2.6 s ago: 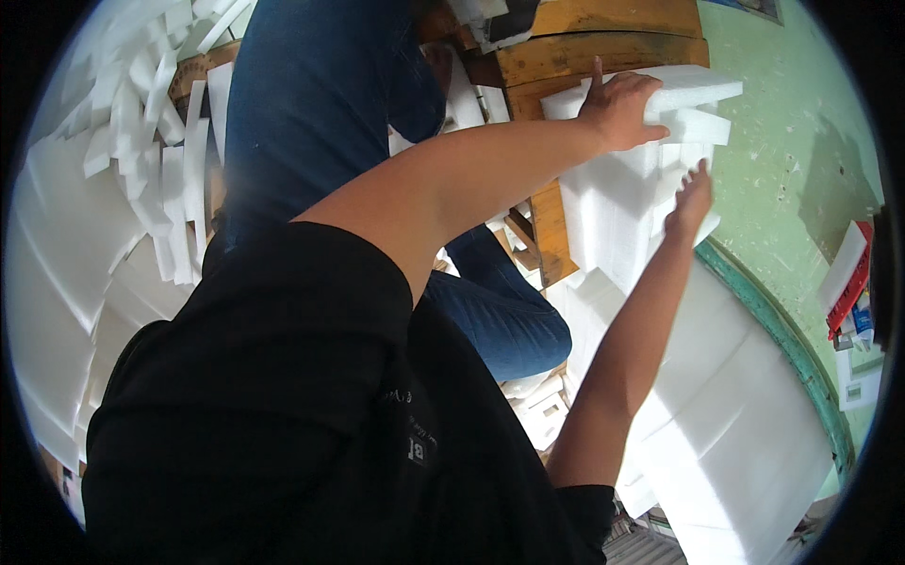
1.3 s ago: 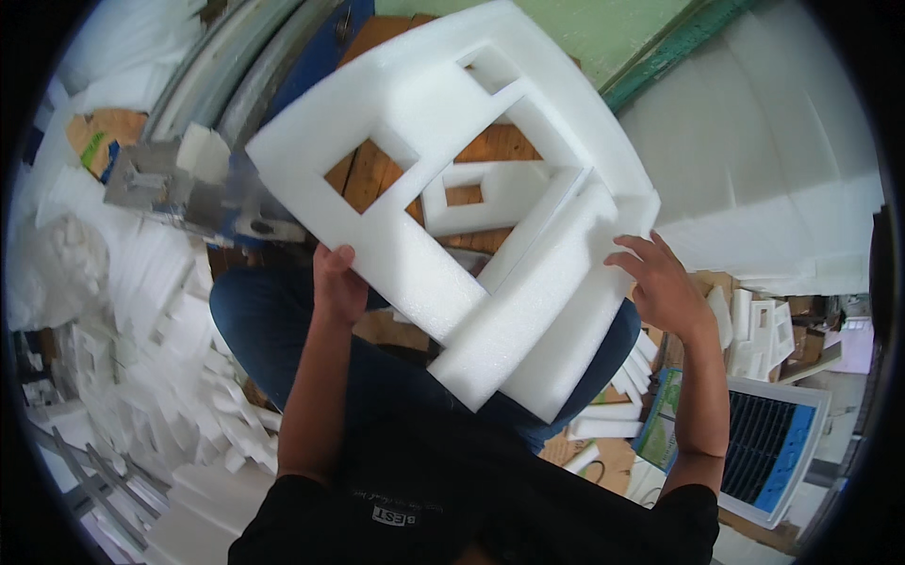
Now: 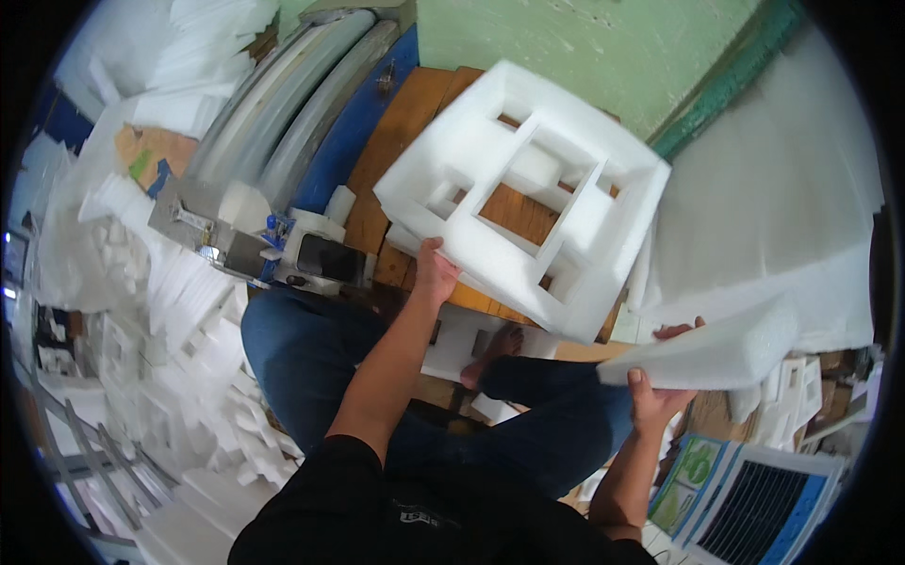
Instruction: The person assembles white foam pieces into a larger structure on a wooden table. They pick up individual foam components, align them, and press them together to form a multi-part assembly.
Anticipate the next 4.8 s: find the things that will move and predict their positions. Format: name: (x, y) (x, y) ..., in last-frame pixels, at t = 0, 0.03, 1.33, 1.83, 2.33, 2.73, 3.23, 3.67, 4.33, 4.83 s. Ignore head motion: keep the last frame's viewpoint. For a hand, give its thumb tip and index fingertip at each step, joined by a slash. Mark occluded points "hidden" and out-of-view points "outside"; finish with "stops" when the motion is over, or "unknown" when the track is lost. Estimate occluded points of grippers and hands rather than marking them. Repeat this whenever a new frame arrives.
white foam frame with cutouts: (523, 198) (519, 200) (426, 216) (415, 227) (425, 228) (430, 221) (431, 228) (413, 200) stops
long white foam strip: (704, 356) (703, 351) (327, 114) (243, 102) (254, 20) (301, 8) (241, 52) (306, 60) (457, 132) (378, 34)
left hand: (435, 236)/(442, 227) (441, 240)/(446, 231) (437, 216)/(429, 204) (439, 210)/(441, 188) (442, 208)/(441, 192) (443, 216)/(441, 200) (446, 201)/(449, 185) (414, 156)/(419, 146) (331, 124)/(366, 106) (340, 131)/(366, 116)
right hand: (625, 371)/(688, 322) (627, 373)/(692, 319) (400, 136)/(368, 102) (274, 105)/(257, 80) (249, 30)/(269, 21) (294, 70)/(315, 49) (237, 91)/(258, 74) (312, 62)/(303, 73) (561, 195)/(537, 176) (329, 88)/(343, 72)

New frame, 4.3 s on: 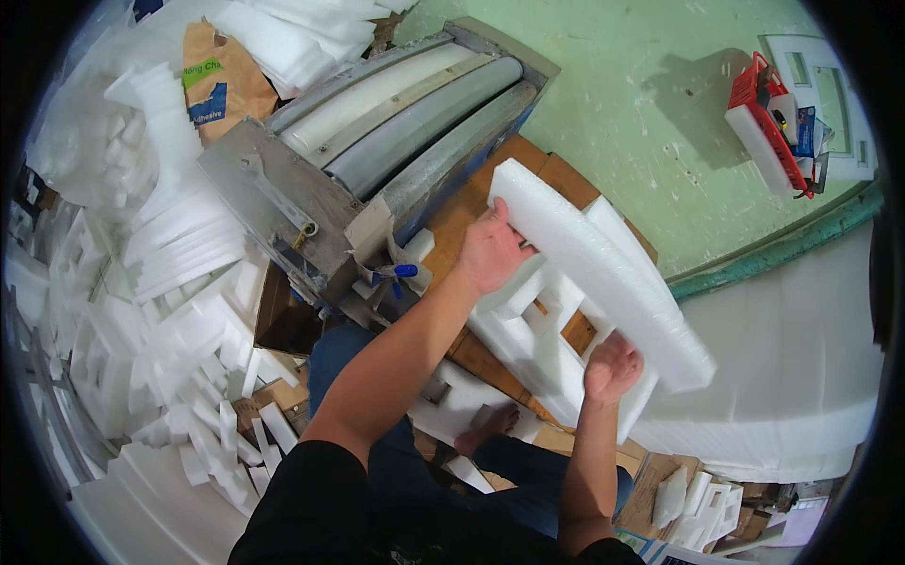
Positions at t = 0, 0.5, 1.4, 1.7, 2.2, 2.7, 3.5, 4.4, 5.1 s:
white foam frame with cutouts: (566, 325) (566, 325) (578, 325) (581, 323) (588, 341) (578, 353) (571, 347) (578, 348) (618, 360)
long white foam strip: (601, 268) (580, 137) (583, 175) (652, 295) (565, 357) (549, 360) (544, 351) (542, 346) (565, 379)
left hand: (496, 194)/(527, 192) (484, 197)/(506, 192) (526, 272)/(517, 251) (519, 281)/(510, 269) (496, 278)/(494, 276) (513, 286)/(506, 280) (517, 286)/(508, 277) (527, 309)/(503, 278) (572, 408)/(605, 404)
right hand: (642, 343)/(633, 324) (506, 154)/(516, 141) (616, 179)/(587, 167) (682, 300)/(653, 281) (591, 422)/(604, 393) (590, 422)/(592, 389) (595, 409)/(592, 378) (591, 404)/(586, 375) (625, 409)/(634, 396)

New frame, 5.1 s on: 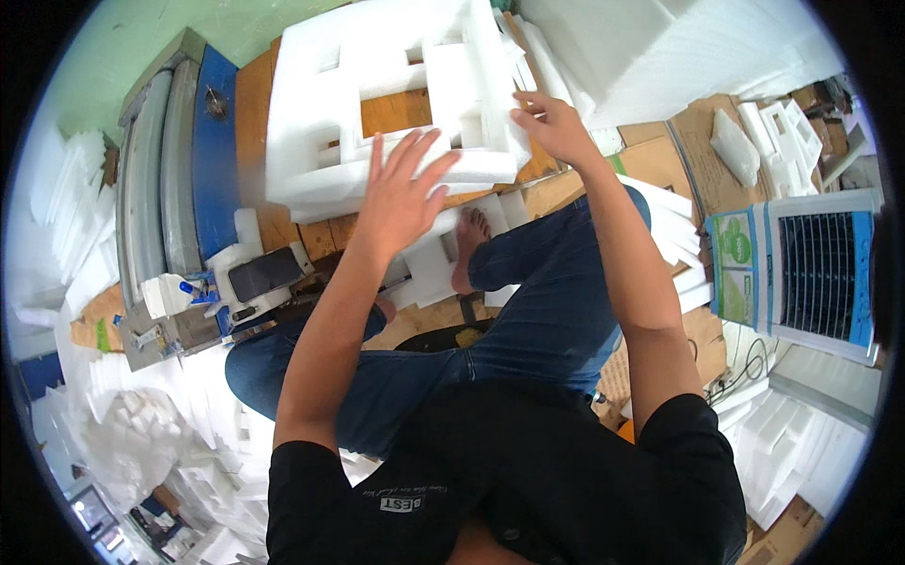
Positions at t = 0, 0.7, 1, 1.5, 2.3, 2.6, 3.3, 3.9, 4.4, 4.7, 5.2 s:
white foam frame with cutouts: (393, 106) (411, 114) (409, 116) (406, 118) (396, 128) (389, 141) (380, 127) (426, 127) (400, 122) (383, 128) (379, 123)
long white foam strip: (396, 171) (408, 169) (408, 172) (406, 170) (398, 164) (390, 162) (382, 149) (414, 150) (410, 155) (385, 166) (375, 165)
left hand: (431, 184)/(446, 147) (429, 169)/(462, 151) (432, 164)/(462, 147) (434, 162)/(466, 150) (491, 161)/(493, 147) (496, 159)/(498, 146) (480, 140)/(486, 113) (386, 154)/(382, 131) (388, 153)/(387, 128) (342, 164)/(315, 122) (294, 165)/(264, 176)
right hand: (516, 117)/(517, 96) (500, 118)/(503, 93) (499, 117)/(502, 92) (502, 118)/(505, 91) (507, 118)/(513, 95) (509, 117)/(517, 96) (502, 95)/(510, 75) (483, 134)/(481, 108) (392, 105)/(394, 72) (401, 115)/(407, 88) (402, 117)/(408, 92)

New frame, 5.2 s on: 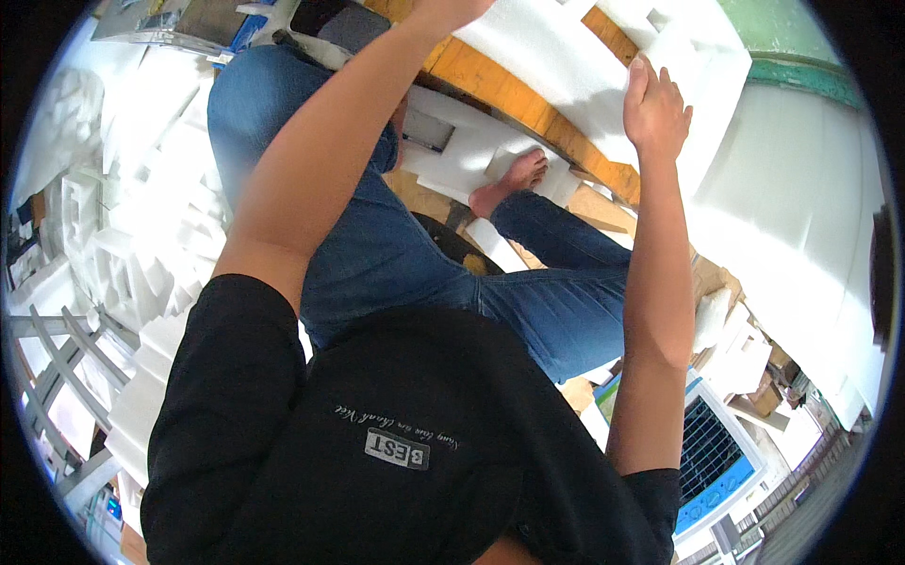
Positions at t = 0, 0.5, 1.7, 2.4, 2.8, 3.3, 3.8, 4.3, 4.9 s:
white foam frame with cutouts: (615, 45) (616, 41) (616, 33) (612, 32) (609, 30) (611, 32) (621, 30) (638, 42) (625, 35)
long white foam strip: (566, 59) (568, 55) (563, 46) (561, 44) (558, 41) (558, 41) (581, 58) (584, 77) (580, 69)
left hand: outside (536, 1)/outside outside outside outside outside outside outside outside
right hand: (633, 66)/(645, 55) (598, 65)/(617, 53) (571, 64)/(598, 43) stops

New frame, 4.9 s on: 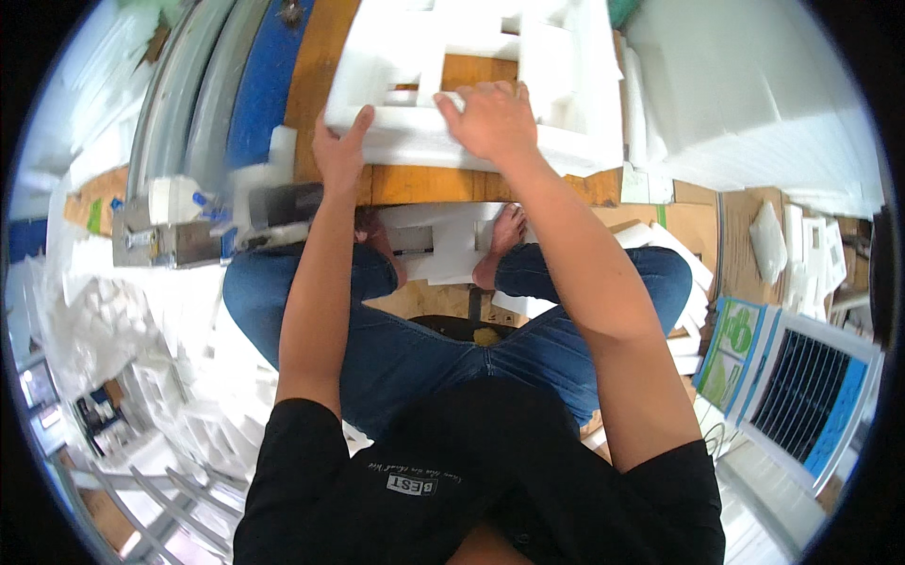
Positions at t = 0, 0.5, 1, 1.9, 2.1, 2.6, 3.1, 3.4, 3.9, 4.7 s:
white foam frame with cutouts: (478, 73) (460, 77) (449, 93) (493, 80) (503, 71) (500, 76) (490, 75) (483, 67) (468, 68) (467, 65)
long white foam strip: (467, 130) (452, 122) (443, 126) (479, 142) (485, 133) (484, 129) (480, 124) (472, 120) (463, 126) (468, 118)
left hand: (371, 107)/(343, 103) (388, 103)/(347, 98) (379, 97)/(339, 88) (544, 194)/(575, 140) (533, 187)/(574, 140) (531, 176)/(579, 139) (541, 174)/(575, 123) (529, 164)/(516, 86) (373, 109)/(321, 104) (385, 105)/(349, 94)
right hand: (444, 98)/(464, 92) (443, 90)/(464, 79) (404, 86)/(415, 61) (578, 185)/(616, 154) (574, 179)/(610, 144) (573, 173)/(611, 140) (582, 134)/(608, 137) (585, 132)/(607, 138) (601, 139)/(619, 148) (610, 143)/(623, 143)

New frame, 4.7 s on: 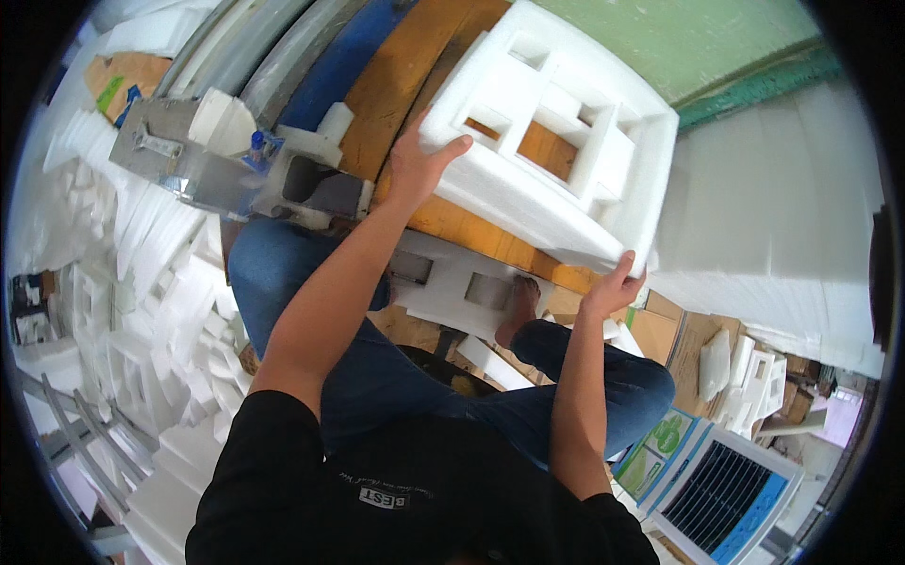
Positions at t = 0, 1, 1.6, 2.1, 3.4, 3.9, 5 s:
white foam frame with cutouts: (552, 141) (584, 90) (593, 92) (588, 94) (600, 141) (488, 56) (573, 99)
left hand: (472, 142)/(435, 111) (442, 35)/outside (398, 33)/outside (414, 4)/outside outside outside outside
right hand: (631, 254)/(638, 255) (410, 164)/(406, 163) (667, 156)/(653, 160) (742, 58)/(730, 80) (806, 187)/(770, 160) (605, 251)/(606, 247) (578, 217)/(605, 214)

